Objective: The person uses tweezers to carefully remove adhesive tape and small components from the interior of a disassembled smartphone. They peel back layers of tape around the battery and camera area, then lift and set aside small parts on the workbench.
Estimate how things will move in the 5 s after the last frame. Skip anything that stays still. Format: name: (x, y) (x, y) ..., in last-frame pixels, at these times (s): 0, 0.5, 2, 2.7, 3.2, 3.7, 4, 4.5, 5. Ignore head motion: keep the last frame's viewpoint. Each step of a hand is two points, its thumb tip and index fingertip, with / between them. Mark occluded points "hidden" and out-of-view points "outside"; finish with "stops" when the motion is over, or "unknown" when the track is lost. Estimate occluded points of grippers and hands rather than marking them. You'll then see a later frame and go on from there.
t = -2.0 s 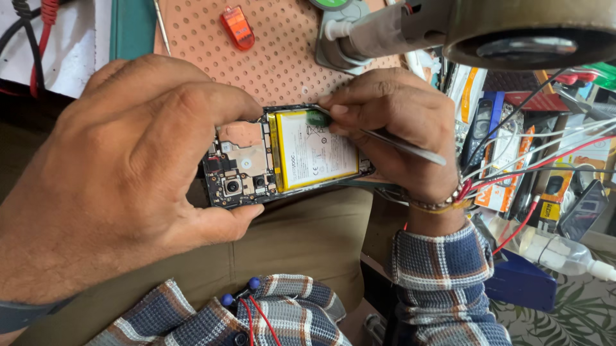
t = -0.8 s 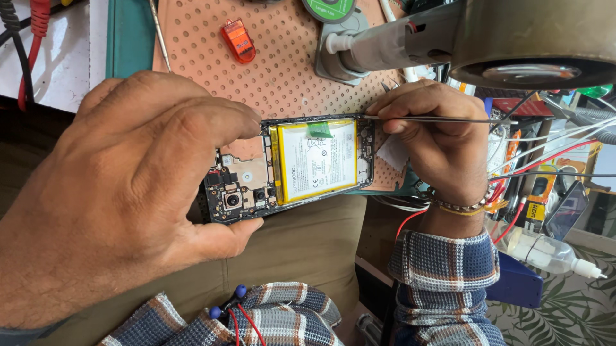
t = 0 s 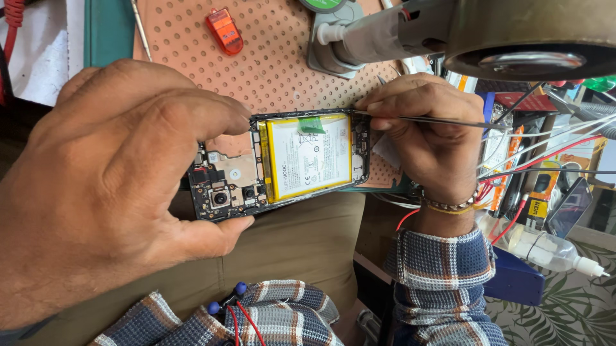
metal tweezers: (427, 119) (426, 125) (357, 129) (426, 131) (424, 127) (439, 100) (433, 116) (427, 126) (417, 108)
left hand: (238, 218)/(232, 123) (239, 218)/(234, 125) (234, 215)/(234, 144) (234, 220)/(231, 143) (235, 222)/(230, 148) (235, 219)/(235, 144) (238, 216)/(235, 142) (232, 226)/(233, 143) (236, 221)/(235, 137)
right hand: (371, 109)/(382, 117) (360, 114)/(387, 121) (338, 134)/(353, 131) (371, 116)/(385, 124) (358, 114)/(383, 124) (377, 113)/(393, 110) (376, 113)/(407, 121) (364, 119)/(387, 118) (362, 113)/(381, 110)

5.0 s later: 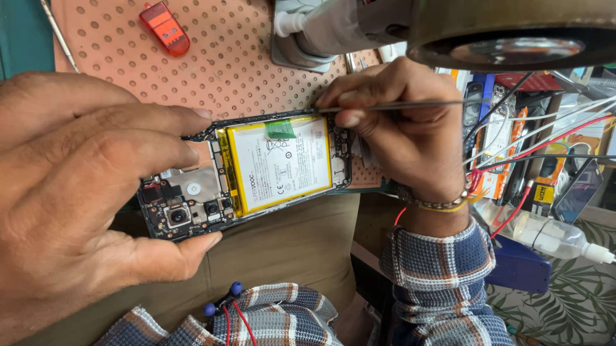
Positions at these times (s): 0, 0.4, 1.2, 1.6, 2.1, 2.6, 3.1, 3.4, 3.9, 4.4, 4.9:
opened smartphone with yellow-edged battery: (245, 172) (245, 173) (245, 176) (245, 176) (248, 179) (257, 191) (262, 199) (264, 195) (257, 193) (254, 195) (253, 197)
metal tweezers: (399, 106) (410, 114) (405, 132) (399, 111) (448, 117) (431, 181) (403, 171) (390, 164) (379, 164) (378, 164) (382, 153)
left hand: (206, 235)/(192, 149) (201, 236)/(186, 153) (202, 235)/(187, 155) (201, 236)/(186, 154) (203, 230)/(186, 160) (237, 259)/(216, 166) (244, 270)/(219, 182) (240, 262)/(219, 178) (242, 264)/(216, 171) (240, 263)/(215, 172) (235, 264)/(215, 177)
right hand: (340, 112)/(361, 109) (348, 116)/(371, 115) (333, 122)/(361, 122) (349, 110)/(381, 110) (376, 121)/(405, 109) (427, 182)/(419, 137) (407, 163)/(412, 146) (367, 147)/(372, 138) (346, 137)/(348, 124) stops

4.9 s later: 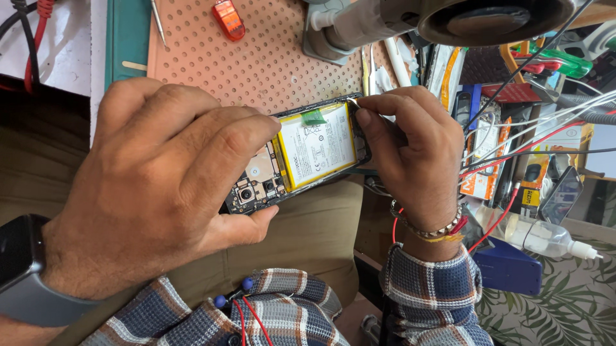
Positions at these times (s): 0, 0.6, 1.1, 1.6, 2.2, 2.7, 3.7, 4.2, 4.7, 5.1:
metal tweezers: (393, 127) (382, 130) (388, 130) (386, 130) (390, 127) (389, 130) (389, 128) (385, 137) (385, 134) (379, 138)
right hand: (364, 111)/(366, 104) (356, 112)/(360, 106) (362, 114)/(370, 111) (357, 112)/(365, 109) (360, 108)/(369, 110) (358, 110)/(367, 112) (359, 110)/(368, 112) (358, 111)/(366, 113) (356, 113)/(367, 116) (355, 122)/(357, 111)

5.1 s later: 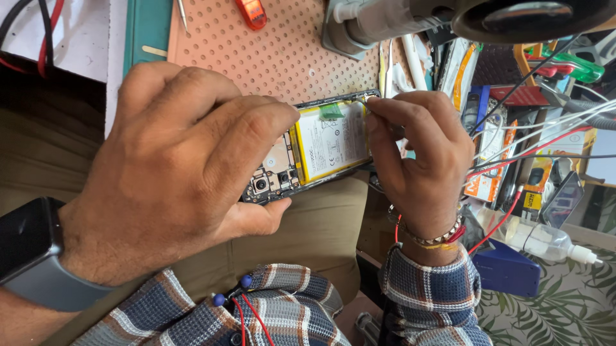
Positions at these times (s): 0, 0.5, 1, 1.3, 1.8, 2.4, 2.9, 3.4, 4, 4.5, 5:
opened smartphone with yellow-edged battery: (306, 145) (306, 149) (292, 164) (311, 144) (306, 133) (298, 114) (291, 111) (295, 111) (289, 109) (289, 114) (290, 115)
metal tweezers: (398, 132) (391, 116) (376, 168) (399, 169) (371, 170) (328, 167) (325, 160) (322, 161) (331, 155) (342, 147) (331, 147)
left hand: (283, 210)/(289, 117) (281, 218)/(289, 117) (274, 228)/(234, 140) (301, 205)/(253, 126) (292, 224)/(276, 121) (254, 160)/(252, 137) (242, 154)/(255, 115) (245, 147)/(255, 117) (244, 138)/(245, 117) (249, 147)/(247, 124) (256, 153)/(250, 122)
right hand: (373, 115)/(377, 104) (389, 127)/(396, 106) (393, 173)/(392, 116) (372, 161)/(358, 129) (331, 150)/(334, 126) (287, 147)/(304, 132) (285, 143)/(310, 137) (281, 144)/(306, 132) (292, 126)/(320, 132) (312, 116)/(334, 124) (291, 124)/(320, 127)

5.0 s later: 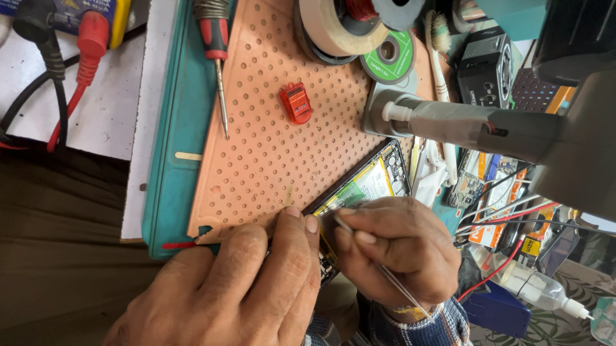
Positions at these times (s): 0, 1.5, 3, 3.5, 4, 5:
metal tweezers: (378, 264) (382, 260) (385, 262) (390, 256) (389, 258) (391, 252)
left hand: (297, 255)/(293, 220) (286, 243)/(291, 218) (288, 251)/(294, 222) (283, 246)/(294, 218) (287, 253)/(296, 220) (289, 248)/(293, 224)
right hand: (334, 223)/(368, 241) (343, 211)/(376, 233) (343, 211)/(374, 239) (357, 200)/(387, 227) stops

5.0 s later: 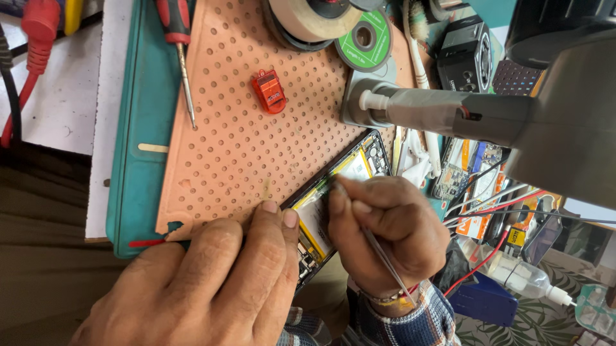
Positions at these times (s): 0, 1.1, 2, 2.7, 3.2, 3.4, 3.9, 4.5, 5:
metal tweezers: (373, 244) (364, 257) (370, 248) (368, 249) (374, 245) (376, 246) (383, 238) (395, 225) (378, 241)
right hand: (334, 189)/(366, 218) (321, 209)/(364, 236) (332, 194)/(368, 221) (330, 200)/(367, 226) (338, 187)/(371, 217) (339, 189)/(371, 218) (350, 178)/(382, 211) (359, 176)/(386, 206) (337, 189)/(373, 214)

